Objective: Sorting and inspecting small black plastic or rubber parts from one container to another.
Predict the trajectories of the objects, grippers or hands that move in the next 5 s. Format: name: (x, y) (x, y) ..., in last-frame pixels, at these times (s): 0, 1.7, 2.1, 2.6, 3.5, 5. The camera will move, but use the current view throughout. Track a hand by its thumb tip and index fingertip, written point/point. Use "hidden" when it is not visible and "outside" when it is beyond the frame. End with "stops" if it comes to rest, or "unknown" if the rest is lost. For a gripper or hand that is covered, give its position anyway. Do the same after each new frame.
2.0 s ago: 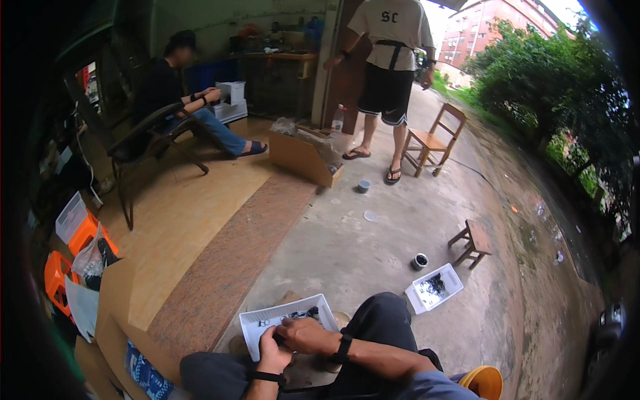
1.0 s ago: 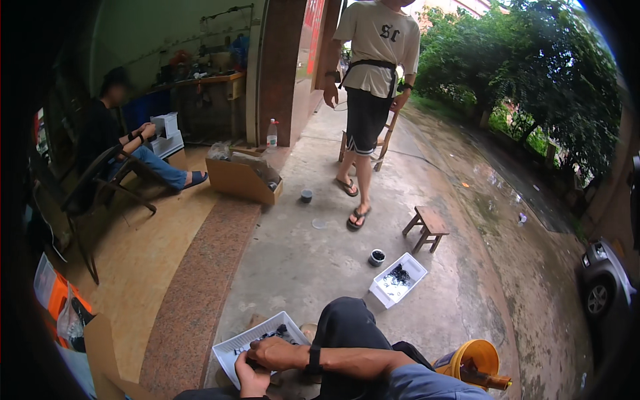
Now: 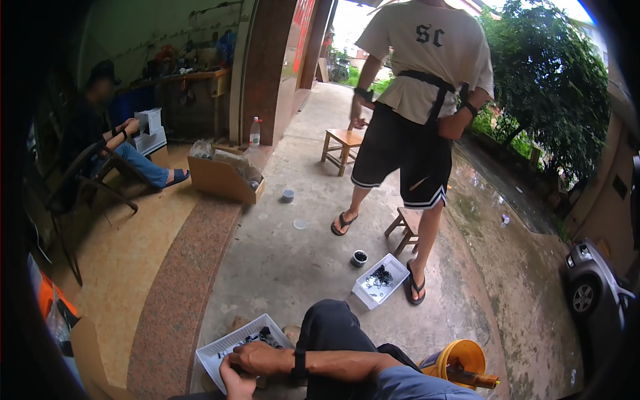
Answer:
handful of small black rubber rings: (238, 368) (219, 376) (223, 371) stops
left hand: (226, 354)/(237, 348) (205, 365)/(212, 366) (210, 358)/(218, 359) stops
right hand: (245, 366)/(239, 361) (254, 356)/(253, 356) (251, 353)/(250, 351) (251, 345)/(250, 344) (254, 335)/(254, 333) (261, 362)/(260, 358)

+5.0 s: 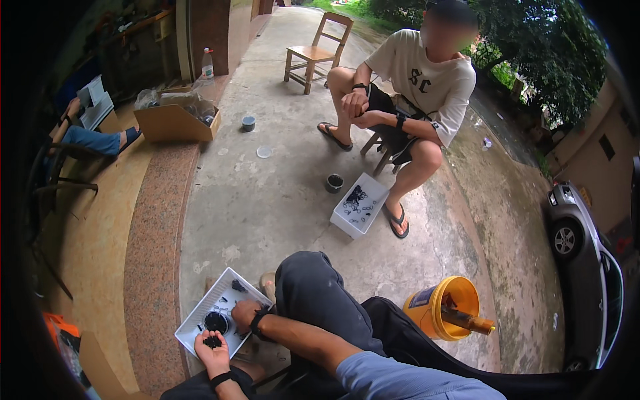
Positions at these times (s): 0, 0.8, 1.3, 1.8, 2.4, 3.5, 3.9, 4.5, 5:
handful of small black rubber rings: (212, 341) (214, 335) (231, 324) hidden hidden (211, 331) stops
left hand: (199, 331)/(205, 331) (199, 326)/(206, 326) (213, 313)/(227, 307) (221, 312)/(227, 302) (209, 310)/(221, 301) (198, 326)/(202, 321) (199, 324)/(203, 320) (196, 323)/(203, 318) (206, 319)/(213, 309)
right hand: (246, 323)/(245, 318) (241, 316)/(241, 316) (228, 308)/(223, 303) (219, 322)/(218, 320) (218, 321)/(217, 317) (250, 325)/(241, 311) (245, 308)/(248, 308) (227, 310)/(223, 309) (217, 329)/(214, 324)

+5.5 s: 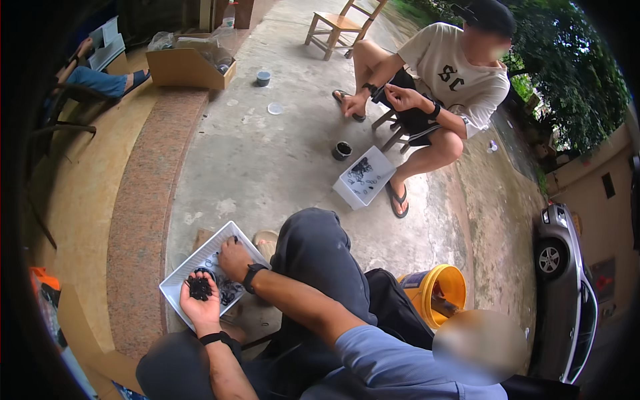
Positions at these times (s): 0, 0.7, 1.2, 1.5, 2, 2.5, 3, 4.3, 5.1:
handful of small black rubber rings: (199, 288) (196, 293) (202, 288) (201, 289) (210, 283) (198, 288) (185, 293) (183, 292) (187, 299)
left hand: (185, 279)/(191, 274) (181, 285)/(185, 282) (189, 281)/(195, 279) (187, 282)/(193, 280) (193, 271)/(201, 265) (189, 285)/(196, 275) (172, 285)/(176, 280) (166, 281)/(174, 281) (170, 290)/(177, 288)
right hand: (223, 262)/(225, 256) (220, 301)/(226, 287) (238, 272)/(240, 269) (241, 266)/(242, 266) (206, 273)/(203, 266) (194, 297)/(190, 295) (200, 256)/(197, 251) (208, 289)/(206, 278) (204, 298)/(198, 289)

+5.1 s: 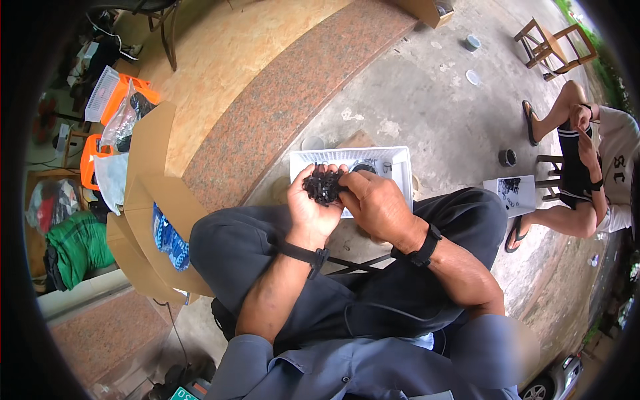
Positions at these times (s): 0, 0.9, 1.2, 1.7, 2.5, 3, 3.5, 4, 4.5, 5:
left hand: (310, 165)/(321, 169) (303, 165)/(314, 167) (305, 166)/(313, 170) (307, 166)/(321, 165) (305, 163)/(315, 164) (309, 162)/(318, 163) (324, 166)/(343, 163) (319, 166)/(338, 162) stops
right hand: (346, 197)/(347, 185) (373, 172)/(378, 168) (350, 192)/(351, 177) (338, 200)/(338, 188) (359, 186)/(364, 179) (362, 182)/(365, 173) (338, 200)/(337, 183) (339, 197)/(339, 188) stops

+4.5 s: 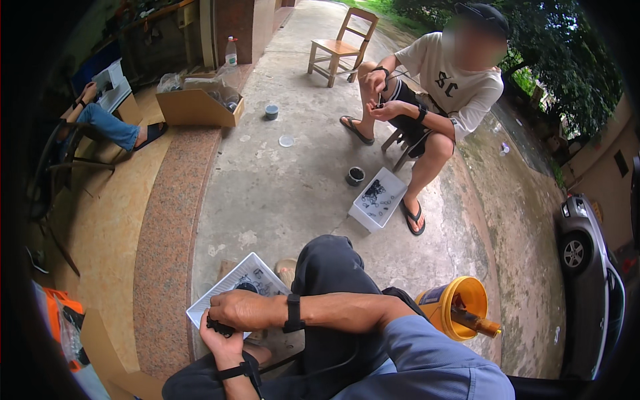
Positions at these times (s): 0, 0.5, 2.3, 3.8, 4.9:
right hand: (227, 325)/(222, 317) (226, 324)/(221, 318) (228, 300)/(224, 296) (227, 324)/(220, 317) (238, 300)/(236, 298)

